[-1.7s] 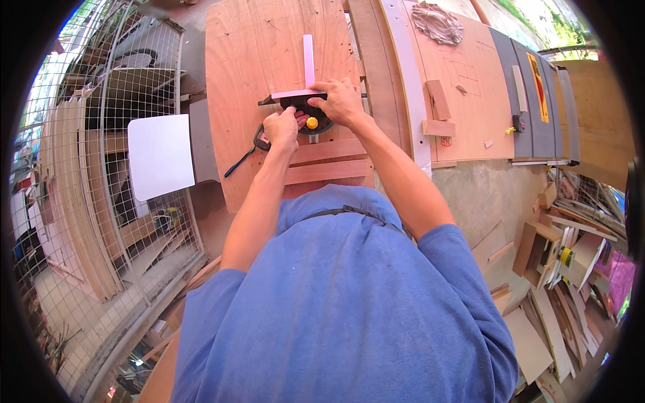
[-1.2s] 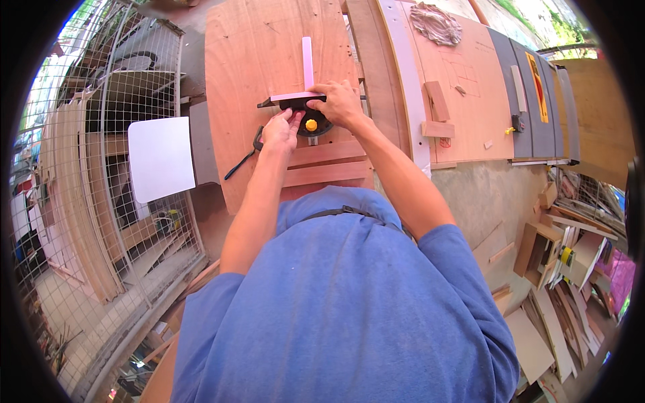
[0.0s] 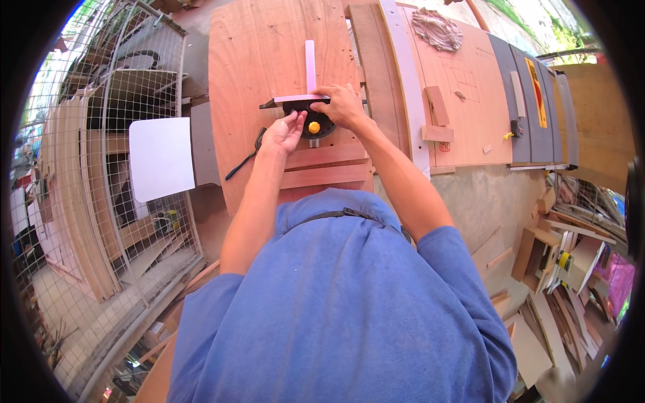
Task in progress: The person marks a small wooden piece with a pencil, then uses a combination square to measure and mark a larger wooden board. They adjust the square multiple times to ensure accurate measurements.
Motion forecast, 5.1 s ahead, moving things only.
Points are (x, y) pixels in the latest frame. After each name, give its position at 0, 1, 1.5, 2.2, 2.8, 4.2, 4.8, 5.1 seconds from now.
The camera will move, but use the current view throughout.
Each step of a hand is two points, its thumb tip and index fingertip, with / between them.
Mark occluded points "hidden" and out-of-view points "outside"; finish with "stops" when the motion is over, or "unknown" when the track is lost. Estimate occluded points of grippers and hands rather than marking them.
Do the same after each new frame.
reddish wooden strip: (326, 175) (326, 175) (326, 175) (326, 175) (326, 175) (326, 175) (326, 175) (312, 179)
left hand: (292, 112)/(296, 111) (295, 116)/(291, 117) (292, 111)/(297, 112) (295, 115)/(298, 113) (295, 110)/(298, 113) (301, 111)/(299, 115) (299, 108)/(293, 115) (292, 94)/(285, 81)
right hand: (311, 107)/(313, 94) (313, 108)/(313, 94) (314, 107)/(313, 93) (313, 109)/(312, 95) (311, 108)/(311, 94) (328, 111)/(315, 93) (330, 101)/(326, 81) (333, 183)/(329, 164)

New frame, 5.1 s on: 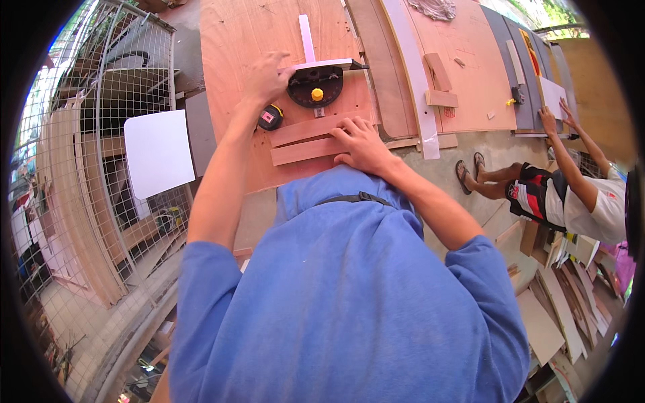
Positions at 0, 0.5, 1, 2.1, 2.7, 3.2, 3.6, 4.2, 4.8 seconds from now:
black miter gauge with yellow knob and metal bar: (314, 81) (327, 68) (337, 66) stops
reddish wooden strip: (319, 149) (334, 151) (354, 97) (358, 94) (364, 87) (361, 91) (360, 93) (353, 100) (352, 97)
left hand: (293, 66)/(285, 54) (312, 80)/(295, 77) (330, 89)/(316, 84) (339, 90)/(324, 89) (334, 91)/(320, 89) (327, 89)/(317, 86) stops
right hand: (340, 153)/(336, 133) (366, 158)/(363, 140) (360, 133)/(371, 100) (369, 126)/(369, 93) (379, 125)/(380, 86) (370, 128)/(380, 93) (364, 133)/(375, 99) (364, 133)/(371, 99) (362, 131)/(368, 96)

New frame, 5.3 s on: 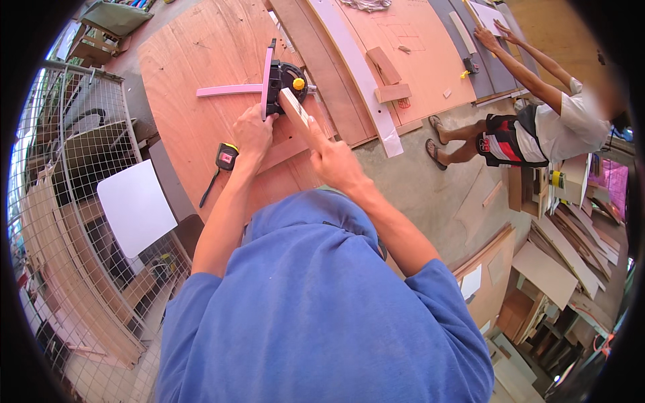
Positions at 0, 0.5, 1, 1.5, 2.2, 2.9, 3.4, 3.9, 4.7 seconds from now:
black miter gauge with yellow knob and metal bar: (281, 87) (280, 87) (283, 87) (284, 87) (280, 89) (282, 89) (282, 89) (283, 89) (261, 80)
reddish wooden strip: (300, 119) (308, 128) (324, 97) (318, 76) (314, 85) (314, 80) (313, 86) (325, 73) (315, 145)
left hand: (274, 114)/(265, 112) (272, 114)/(263, 113) (275, 75)/(263, 72) (273, 76)/(268, 72) (273, 76)/(267, 72) (273, 76)/(267, 73) (273, 77)/(266, 73) (273, 77)/(267, 73) (268, 82)/(263, 57)
right hand: (316, 152)/(314, 116) (327, 163)/(323, 119) (338, 121)/(330, 90) (337, 110)/(333, 79) (337, 113)/(331, 82) (337, 110)/(329, 80) (336, 110)/(336, 78) (338, 105)/(339, 72) (339, 173)/(334, 152)

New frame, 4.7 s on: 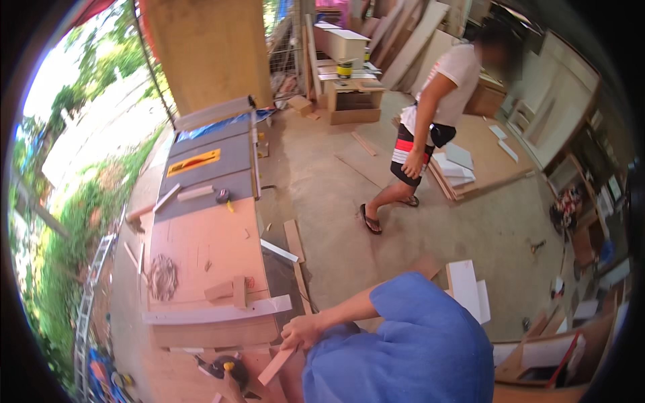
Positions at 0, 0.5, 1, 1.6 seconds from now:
black miter gauge with yellow knob and metal bar: (226, 371) (215, 382) (249, 395) (271, 397)
reddish wooden strip: (279, 362) (280, 395) hidden hidden
left hand: (229, 367)/(208, 363) (225, 398)/(203, 401) (248, 395)/(228, 396) (272, 398)/(253, 381)
right hand: (307, 347)/(288, 349) (281, 374)/(278, 374) (239, 380)/(230, 377) (265, 374)/(261, 369)

